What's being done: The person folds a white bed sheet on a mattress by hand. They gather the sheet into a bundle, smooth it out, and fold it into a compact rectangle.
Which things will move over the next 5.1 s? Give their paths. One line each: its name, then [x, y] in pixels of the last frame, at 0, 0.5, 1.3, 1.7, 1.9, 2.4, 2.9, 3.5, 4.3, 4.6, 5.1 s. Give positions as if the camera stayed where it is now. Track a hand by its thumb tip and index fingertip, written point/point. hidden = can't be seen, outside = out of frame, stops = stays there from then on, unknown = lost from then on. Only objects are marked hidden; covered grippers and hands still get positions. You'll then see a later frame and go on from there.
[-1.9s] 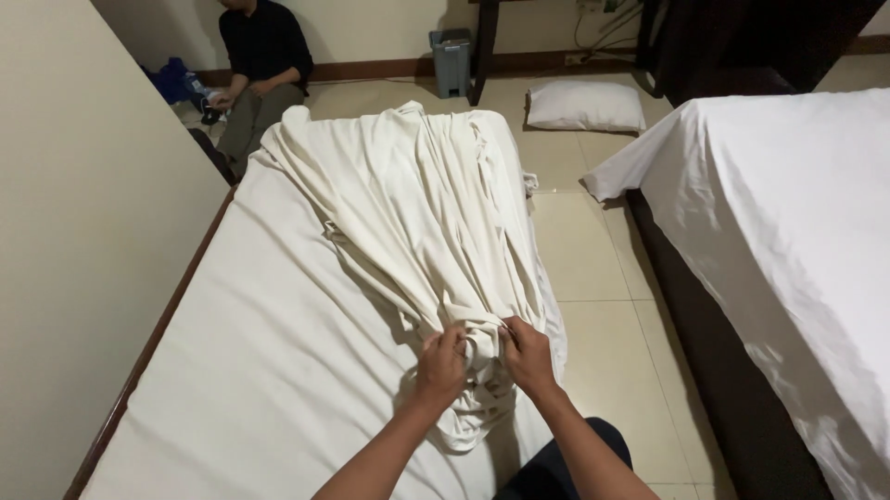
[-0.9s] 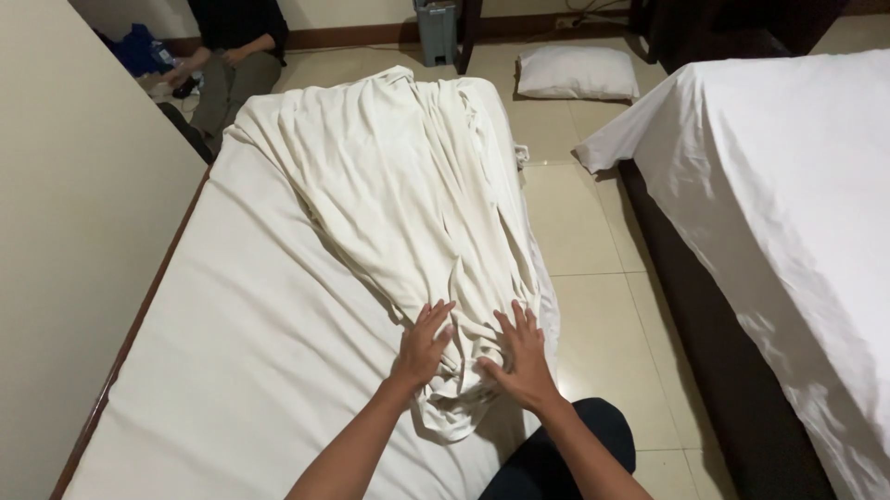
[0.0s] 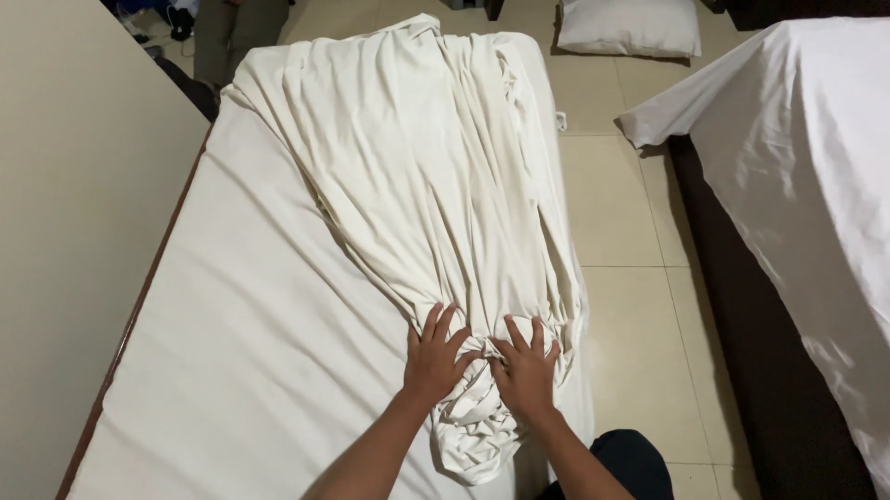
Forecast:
off-white bed sheet: [438, 201] [446, 220] [448, 218] [450, 216] [450, 217] [437, 217] [424, 207] [427, 212] [429, 230] stops
left hand: [477, 354]/[467, 329] [473, 348]/[466, 335] [478, 366]/[472, 355] [483, 370]/[478, 351] [472, 366]/[469, 339] [435, 340]/[434, 304] [443, 337]/[433, 306] [427, 334]/[425, 330] [428, 352]/[427, 349] [429, 357]/[426, 350] [432, 351]/[419, 321]
right hand: [494, 362]/[491, 342] [496, 359]/[496, 333] [503, 370]/[500, 349] [507, 368]/[508, 346] [508, 367]/[514, 346] [464, 359]/[491, 305] [455, 328]/[456, 292] [463, 326]/[467, 319] [466, 346]/[470, 337] [466, 349]/[470, 335] [472, 349]/[478, 341]

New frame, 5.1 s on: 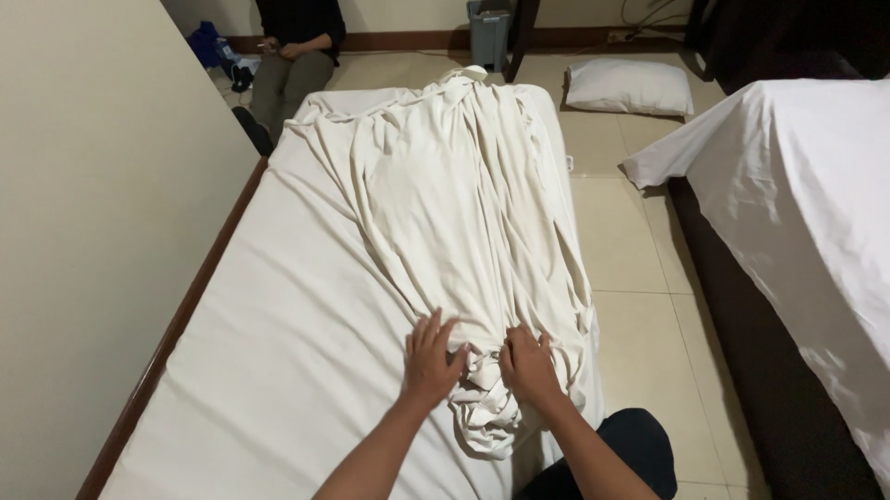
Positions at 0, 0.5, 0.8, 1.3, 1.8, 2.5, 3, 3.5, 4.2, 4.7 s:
left hand: [466, 346]/[454, 318] [469, 338]/[457, 305] [470, 337]/[458, 304] [456, 330]/[455, 313] [461, 340]/[460, 320] [452, 348]/[453, 341] [453, 352]/[453, 346] [490, 323]/[482, 291] [504, 333]/[493, 292] [487, 327]/[484, 315]
right hand: [503, 348]/[509, 341] [491, 342]/[510, 299] [490, 343]/[493, 301] [497, 326]/[501, 321] [500, 334]/[501, 327] [503, 350]/[505, 343] [503, 351]/[507, 347] [510, 324]/[521, 293] [508, 328]/[514, 291] [516, 323]/[518, 312]

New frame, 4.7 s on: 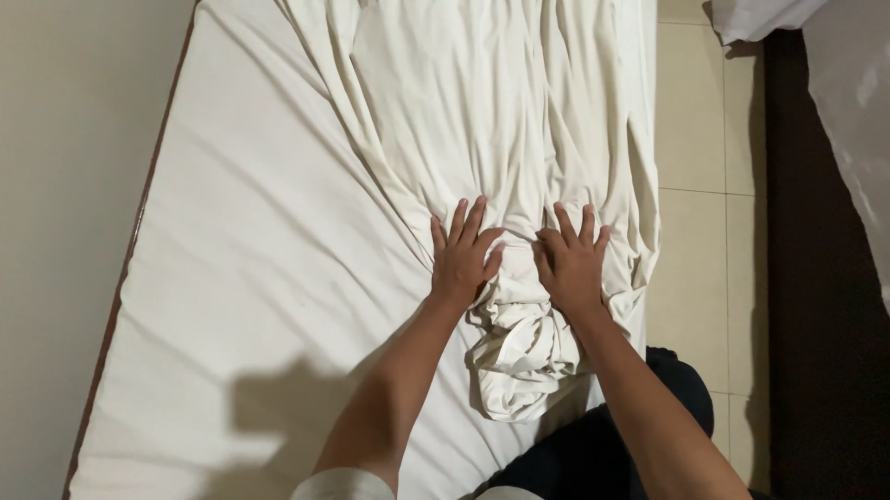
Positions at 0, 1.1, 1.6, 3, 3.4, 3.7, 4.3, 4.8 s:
off-white bed sheet: [503, 139] [516, 159] [513, 186] [514, 212] [509, 212] [500, 199] [499, 177] [497, 152]
left hand: [500, 247]/[498, 231] [507, 258]/[499, 239] [507, 279]/[491, 235] [529, 292]/[505, 246] [540, 297]/[516, 239] [540, 298]/[510, 246] [529, 291]/[512, 240] [524, 252]/[507, 204]
right hand: [537, 248]/[541, 233] [544, 256]/[544, 250] [525, 274]/[542, 235] [534, 274]/[544, 255] [534, 275]/[550, 232] [528, 275]/[537, 231] [529, 265]/[535, 221] [526, 226]/[531, 187]

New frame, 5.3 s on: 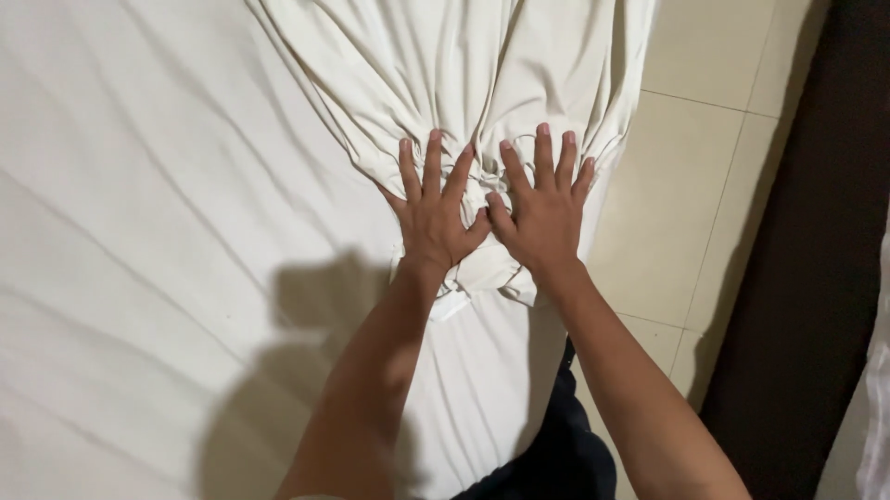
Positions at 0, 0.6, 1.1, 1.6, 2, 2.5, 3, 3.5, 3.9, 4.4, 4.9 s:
off-white bed sheet: [476, 100] [496, 116] [503, 100] [499, 91] [493, 82] [491, 50] [488, 47] [496, 55] [499, 48] [502, 32] [510, 21]
left hand: [486, 208]/[469, 148] [502, 214]/[488, 151] [510, 221]/[507, 149] [486, 275]/[503, 247] [467, 262]/[488, 245] [461, 270]/[482, 246] [469, 295]/[469, 258] [460, 269]/[471, 204] [459, 255]/[469, 211] [450, 272]/[448, 239] [445, 261]/[444, 244]
right hand: [490, 197]/[505, 146] [508, 216]/[531, 169] [519, 218]/[544, 194] [504, 276]/[518, 253] [510, 277]/[507, 258] [513, 278]/[513, 263] [499, 281]/[518, 256] [460, 279]/[508, 213] [470, 269]/[504, 232] [492, 259]/[504, 246] [490, 259]/[499, 244]

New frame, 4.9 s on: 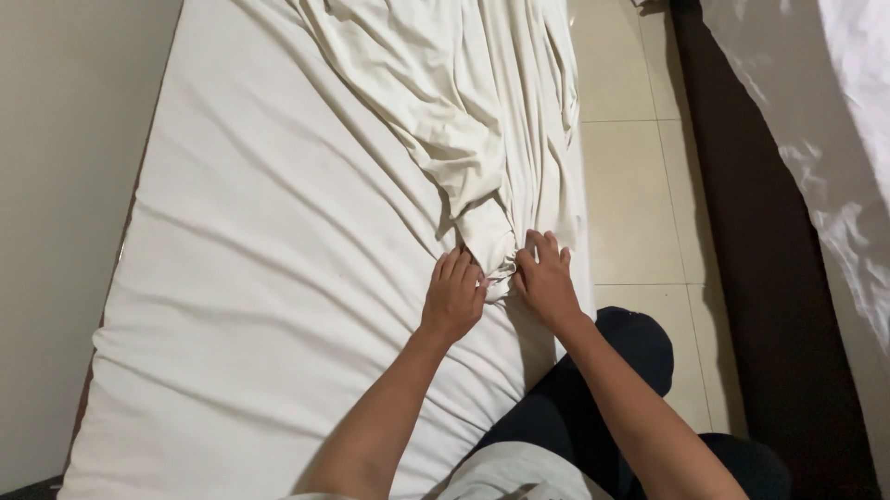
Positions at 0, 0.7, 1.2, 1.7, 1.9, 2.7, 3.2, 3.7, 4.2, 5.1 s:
off-white bed sheet: [470, 111] [471, 109] [472, 100] [465, 99] [458, 101] [438, 87] [428, 65] [426, 66] [444, 63] [462, 55]
left hand: [485, 282]/[479, 270] [487, 287]/[479, 273] [487, 286]/[478, 273] [483, 285]/[473, 273] [480, 285]/[471, 272] [460, 281]/[451, 268] [441, 271]/[432, 259] [436, 277]/[434, 263] [444, 201]/[415, 186] [464, 158]/[434, 126]
right hand: [517, 274]/[520, 259] [494, 312]/[516, 259] [489, 304]/[519, 257] [486, 303]/[517, 247] [485, 303]/[514, 246] [470, 301]/[494, 253] [471, 289]/[479, 234] [488, 247]/[494, 208] [487, 167]/[482, 113] [478, 127]/[456, 96]

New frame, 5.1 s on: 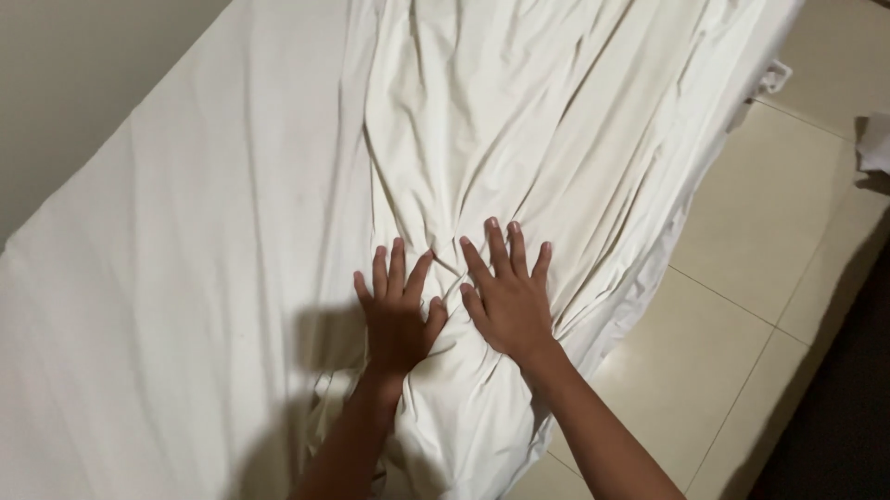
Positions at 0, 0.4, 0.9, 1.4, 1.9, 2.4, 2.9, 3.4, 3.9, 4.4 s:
off-white bed sheet: [501, 201] [500, 204] [489, 226] [502, 231] [509, 227] [514, 224] [494, 204] [490, 193] [491, 190] [517, 255]
left hand: [435, 302]/[424, 253] [434, 304]/[424, 259] [440, 307]/[427, 261] [446, 309]/[431, 262] [449, 308]/[432, 262] [453, 305]/[432, 259] [458, 297]/[441, 253] [456, 288]/[437, 243] [452, 280]/[436, 237] [468, 331]/[441, 288]
right hand: [465, 286]/[465, 239] [461, 291]/[465, 245] [467, 294]/[470, 250] [472, 295]/[473, 254] [474, 294]/[473, 251] [484, 289]/[480, 248] [480, 251]/[471, 212] [475, 261]/[465, 220] [480, 262]/[468, 220] [501, 299]/[489, 259]

